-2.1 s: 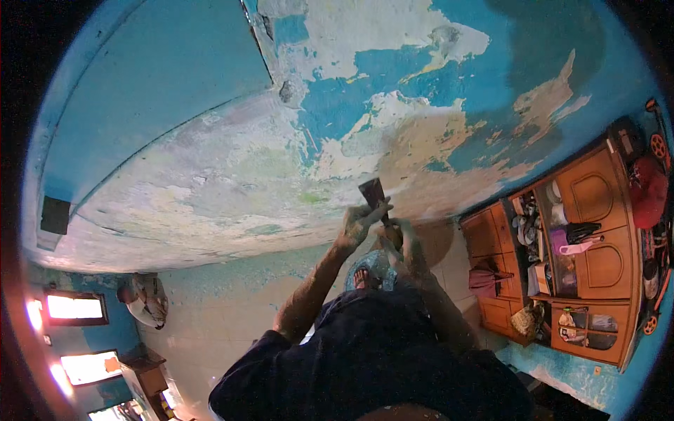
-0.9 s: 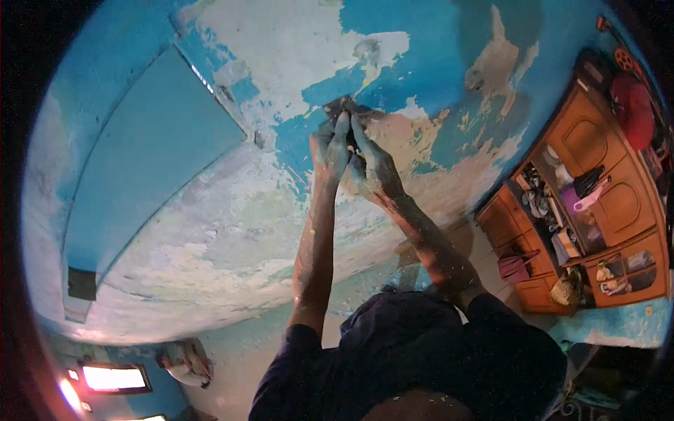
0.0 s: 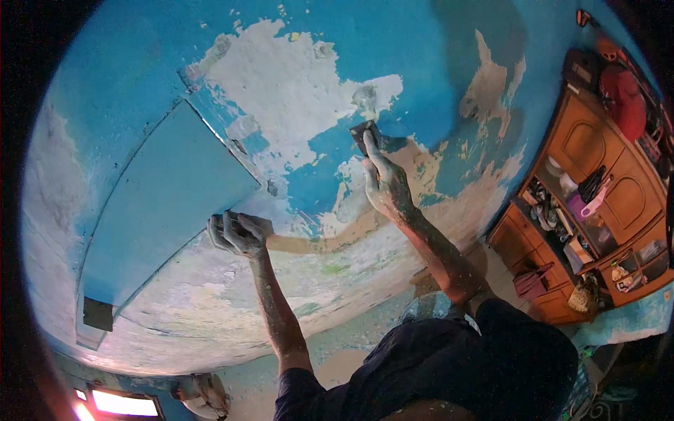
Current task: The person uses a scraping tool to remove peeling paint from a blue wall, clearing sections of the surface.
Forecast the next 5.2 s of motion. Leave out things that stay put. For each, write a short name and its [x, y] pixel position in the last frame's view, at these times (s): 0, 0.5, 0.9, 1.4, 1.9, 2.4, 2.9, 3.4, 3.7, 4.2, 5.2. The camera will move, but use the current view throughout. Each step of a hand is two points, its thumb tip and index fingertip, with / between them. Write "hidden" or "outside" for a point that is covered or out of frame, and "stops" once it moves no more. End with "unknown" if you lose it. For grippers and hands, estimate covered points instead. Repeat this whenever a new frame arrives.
metal paint scraper with yellow handle: [372, 153] [375, 139] [370, 147] [399, 148] [382, 150] [363, 112] [367, 121] [361, 116] [366, 110] [384, 89] [385, 117]
right hand: [369, 162]/[368, 133] [373, 149]/[373, 125] [373, 158]/[367, 132] [399, 158]/[398, 134] [378, 161]/[378, 138] [365, 125]/[363, 98] [364, 135]/[364, 107] [358, 130]/[355, 103] [361, 119]/[365, 95] [375, 92]/[383, 68] [386, 123]/[368, 102]

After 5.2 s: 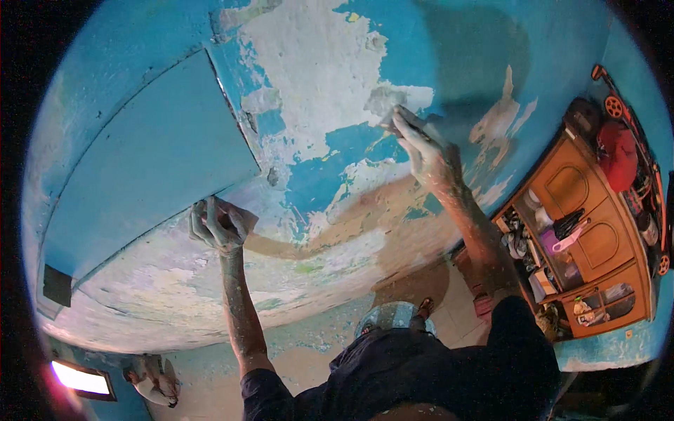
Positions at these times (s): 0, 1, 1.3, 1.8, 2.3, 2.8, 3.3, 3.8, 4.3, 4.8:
metal paint scraper with yellow handle: [411, 129] [409, 103] [394, 168] [426, 281] [393, 262] [402, 217] [444, 97] [415, 99] [388, 107] [421, 112]
left hand: [229, 207]/[209, 198] [230, 209]/[212, 198] [245, 209]/[229, 201] [381, 155]/[363, 115] [388, 244]/[385, 250] [373, 224]/[379, 223] [195, 208]/[186, 205] [198, 208]/[188, 208] [201, 207]/[192, 206] [203, 208]/[194, 206]
right hand: [408, 135]/[399, 110] [414, 103]/[388, 90] [396, 179]/[388, 150] [420, 284]/[427, 266] [393, 271]/[396, 247] [435, 194]/[430, 183] [501, 51]/[489, 81] [450, 54]/[450, 78] [411, 51]/[420, 72] [488, 61]/[459, 80]

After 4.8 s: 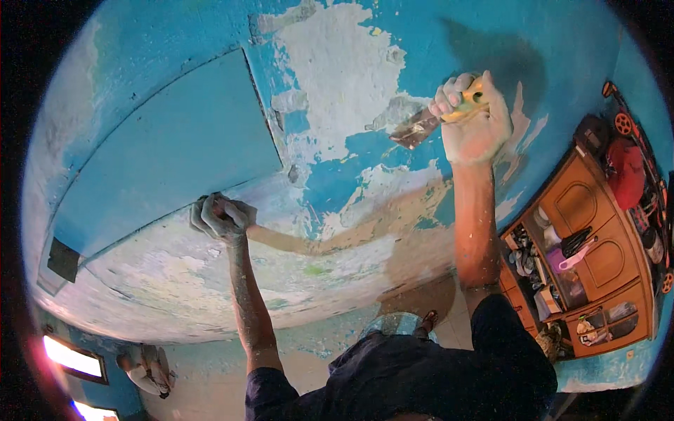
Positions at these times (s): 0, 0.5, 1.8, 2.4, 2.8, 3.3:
metal paint scraper with yellow handle: [433, 119] [411, 125] [388, 136] [399, 123] [413, 102] [377, 135]
right hand: [495, 74]/[467, 90] [483, 111]/[458, 119] [393, 86]/[391, 112] [464, 101]/[444, 120] [477, 57]/[451, 84] [395, 82]/[385, 111]

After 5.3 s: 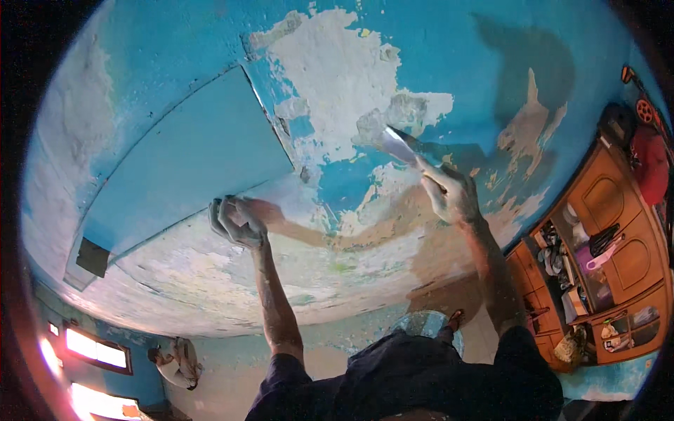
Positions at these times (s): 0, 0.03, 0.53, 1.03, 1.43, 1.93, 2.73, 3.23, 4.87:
metal paint scraper with yellow handle: [415, 159] [414, 156] [395, 165] [405, 147] [372, 136] [395, 102] [405, 207] [400, 112] [367, 246]
left hand: [238, 198]/[229, 199] [239, 197]/[228, 198] [243, 198]/[230, 197] [245, 198]/[231, 195] [245, 198]/[233, 195] [242, 200]/[229, 198] [400, 213]/[389, 196] [251, 192]/[243, 188] [352, 231]/[361, 235]
right hand: [424, 172]/[417, 151] [425, 172]/[417, 151] [402, 193]/[400, 167] [422, 167]/[414, 144] [396, 128]/[372, 125] [418, 112]/[392, 105] [415, 170]/[420, 183] [390, 58]/[405, 79] [363, 283]/[384, 267]

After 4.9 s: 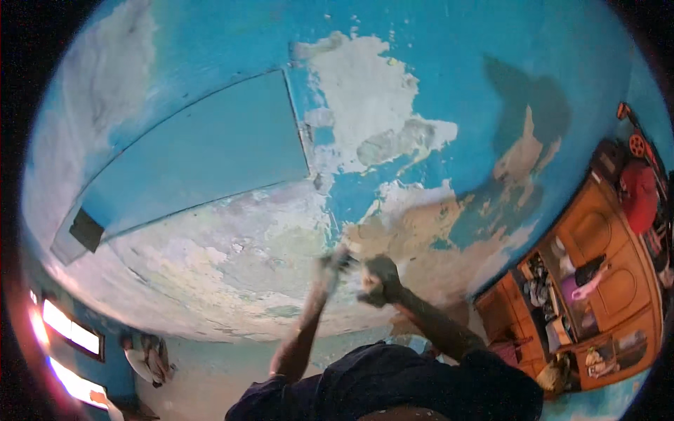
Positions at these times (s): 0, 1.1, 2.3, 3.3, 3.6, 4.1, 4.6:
metal paint scraper with yellow handle: [355, 263] [386, 272] [367, 165] [360, 182] [379, 187] [370, 155] [371, 152]
left hand: [341, 248]/[349, 253] [359, 239]/[362, 243] [227, 215]/[199, 211] [226, 219]/[212, 205] stops
right hand: [351, 297]/[372, 282] [388, 293]/[391, 270] [396, 176]/[366, 158] [377, 189]/[360, 170] [376, 201]/[377, 177] [368, 167]/[366, 141] [378, 152]/[351, 153]

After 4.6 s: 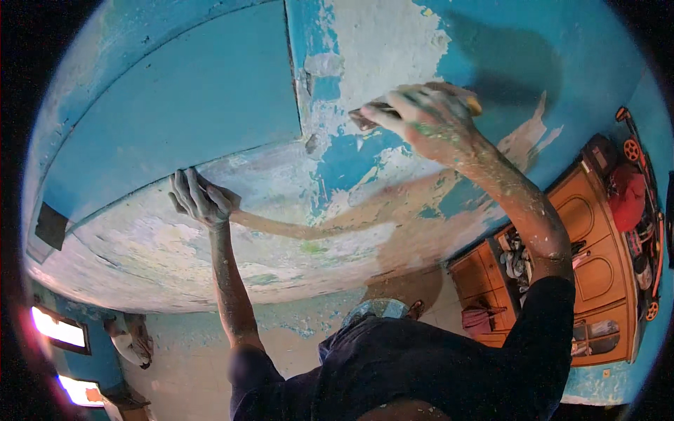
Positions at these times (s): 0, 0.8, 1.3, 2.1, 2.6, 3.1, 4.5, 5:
metal paint scraper with yellow handle: [395, 112] [411, 134] [402, 130] [381, 184] [415, 160] [467, 99] [416, 110] [462, 93]
left hand: [208, 185]/[189, 168] [208, 184]/[189, 168] [210, 184]/[191, 167] [369, 166]/[371, 159] [386, 141]/[395, 144] [237, 169]/[227, 164] [204, 173]/[192, 168] [205, 173]/[192, 169]
right hand: [403, 112]/[370, 110] [414, 146]/[412, 117] [413, 138]/[407, 106] [378, 201]/[395, 165] [448, 179]/[456, 164] [518, 75]/[503, 97] [453, 73]/[449, 95] [505, 62]/[507, 90]

